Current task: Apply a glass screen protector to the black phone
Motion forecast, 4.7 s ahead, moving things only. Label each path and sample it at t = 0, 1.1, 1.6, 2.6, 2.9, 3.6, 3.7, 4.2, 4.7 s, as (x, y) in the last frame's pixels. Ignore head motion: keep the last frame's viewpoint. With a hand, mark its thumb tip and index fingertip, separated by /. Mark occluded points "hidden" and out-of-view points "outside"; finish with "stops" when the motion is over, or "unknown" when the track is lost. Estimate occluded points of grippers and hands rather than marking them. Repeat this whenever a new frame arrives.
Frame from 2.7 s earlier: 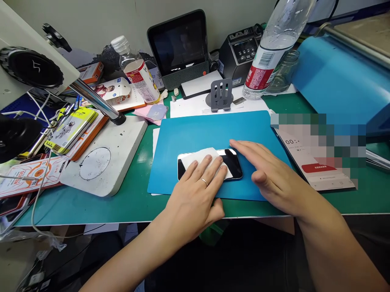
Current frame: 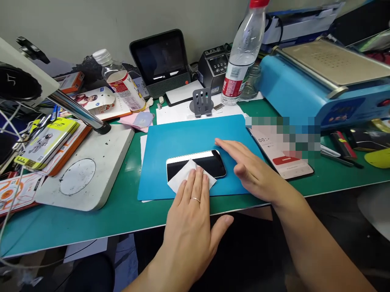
white cleaning wipe: (191, 176) (179, 159) (182, 159) (204, 155) (203, 155) (178, 164) (191, 160) (187, 168) (198, 163)
left hand: (229, 210)/(208, 174) (207, 171)/(198, 155) (204, 173)/(198, 156) (221, 171)/(215, 153) (221, 170)/(215, 153) (198, 185)/(194, 161) (214, 183)/(207, 159) (209, 198)/(201, 168) (230, 198)/(211, 164)
right hand: (236, 172)/(213, 140) (236, 174)/(213, 141) (234, 174)/(213, 142) (237, 176)/(213, 142) (237, 177)/(212, 142) (237, 176)/(212, 142) (237, 176)/(211, 142) (227, 170)/(211, 142) (227, 171)/(211, 143)

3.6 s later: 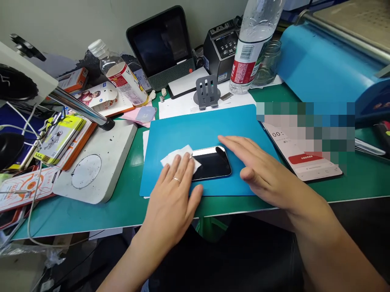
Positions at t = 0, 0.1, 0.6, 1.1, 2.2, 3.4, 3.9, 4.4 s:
white cleaning wipe: (180, 161) (194, 157) (190, 165) (201, 161) (198, 166) (208, 160) (216, 157) (156, 157)
left hand: (201, 184)/(198, 158) (219, 183)/(212, 156) (213, 199)/(205, 166) (236, 201)/(216, 162) (210, 199)/(217, 174) (220, 194)/(228, 167) (226, 187)/(230, 161) (154, 142)/(158, 145)
right hand: (243, 180)/(217, 137) (243, 179)/(217, 137) (232, 171)/(216, 137) (232, 172)/(216, 138) (244, 177)/(217, 139) (262, 179)/(220, 137) (250, 168)/(220, 136) (208, 163)/(195, 137)

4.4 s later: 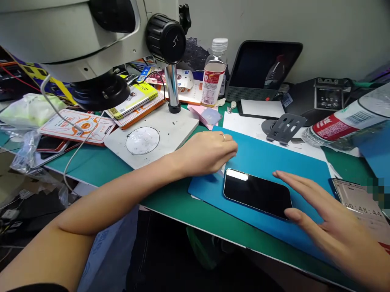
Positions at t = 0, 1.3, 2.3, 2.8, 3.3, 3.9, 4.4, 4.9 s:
white cleaning wipe: (222, 168) (240, 186) (253, 195) (254, 200) (243, 187) (246, 193) (239, 182) (248, 189)
left hand: (232, 155)/(228, 157) (247, 176)/(244, 175) (258, 193)/(252, 177) (261, 197)/(254, 178) (251, 185)/(243, 168) (251, 189)/(246, 181) (243, 222)/(249, 184) (287, 264)/(267, 204)
right hand: (279, 203)/(272, 170) (266, 152)/(245, 149) (285, 155)/(260, 168) (288, 155)/(256, 164) (288, 155)/(253, 161) (279, 162)/(251, 159) (284, 155)/(252, 158) (275, 151)/(250, 156)

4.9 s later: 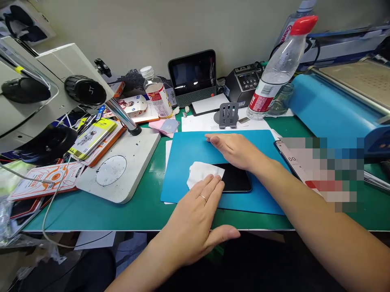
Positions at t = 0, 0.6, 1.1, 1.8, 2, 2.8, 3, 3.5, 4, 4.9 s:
white cleaning wipe: (204, 176) (205, 173) (198, 175) (194, 179) (230, 177) (209, 174) (224, 173) (201, 173) (203, 177) (194, 177)
left hand: (240, 226)/(224, 182) (242, 226)/(225, 182) (234, 222)/(217, 175) (239, 230)/(209, 175) (304, 254)/(245, 177) (269, 221)/(222, 169) (292, 231)/(239, 169) (255, 218)/(217, 170) (245, 219)/(218, 174) (244, 209)/(208, 168)

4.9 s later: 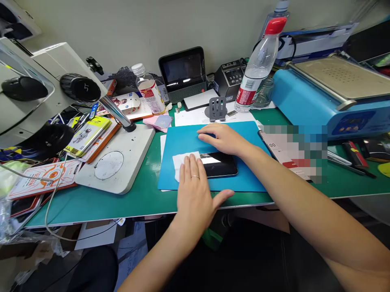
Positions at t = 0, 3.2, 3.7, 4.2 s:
white cleaning wipe: (188, 165) (221, 164) (220, 165) (198, 164)
left hand: (232, 190)/(200, 157) (230, 191)/(236, 168) (228, 191)/(236, 169) (220, 190)/(213, 162)
right hand: (198, 136)/(194, 135) (205, 125)/(202, 141) unknown

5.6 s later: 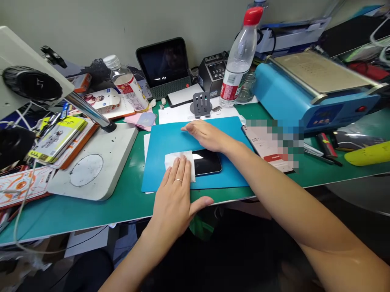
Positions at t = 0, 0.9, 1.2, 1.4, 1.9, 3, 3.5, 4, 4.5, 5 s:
black phone: (197, 164) (188, 164) (191, 162) (194, 160) (184, 143) (174, 154) (177, 153) (180, 152) (183, 157) (182, 157)
white cleaning wipe: (180, 165) (164, 166) (175, 135) (178, 138) (163, 135) (169, 132) stops
left hand: (217, 199)/(191, 162) (147, 164)/(161, 159) (157, 135)/(167, 127) (157, 136)/(165, 126) (156, 140)/(162, 127) (182, 177)/(168, 128) (182, 170)/(171, 127) (182, 169)/(169, 125) (183, 173)/(173, 129) (182, 174)/(172, 129)

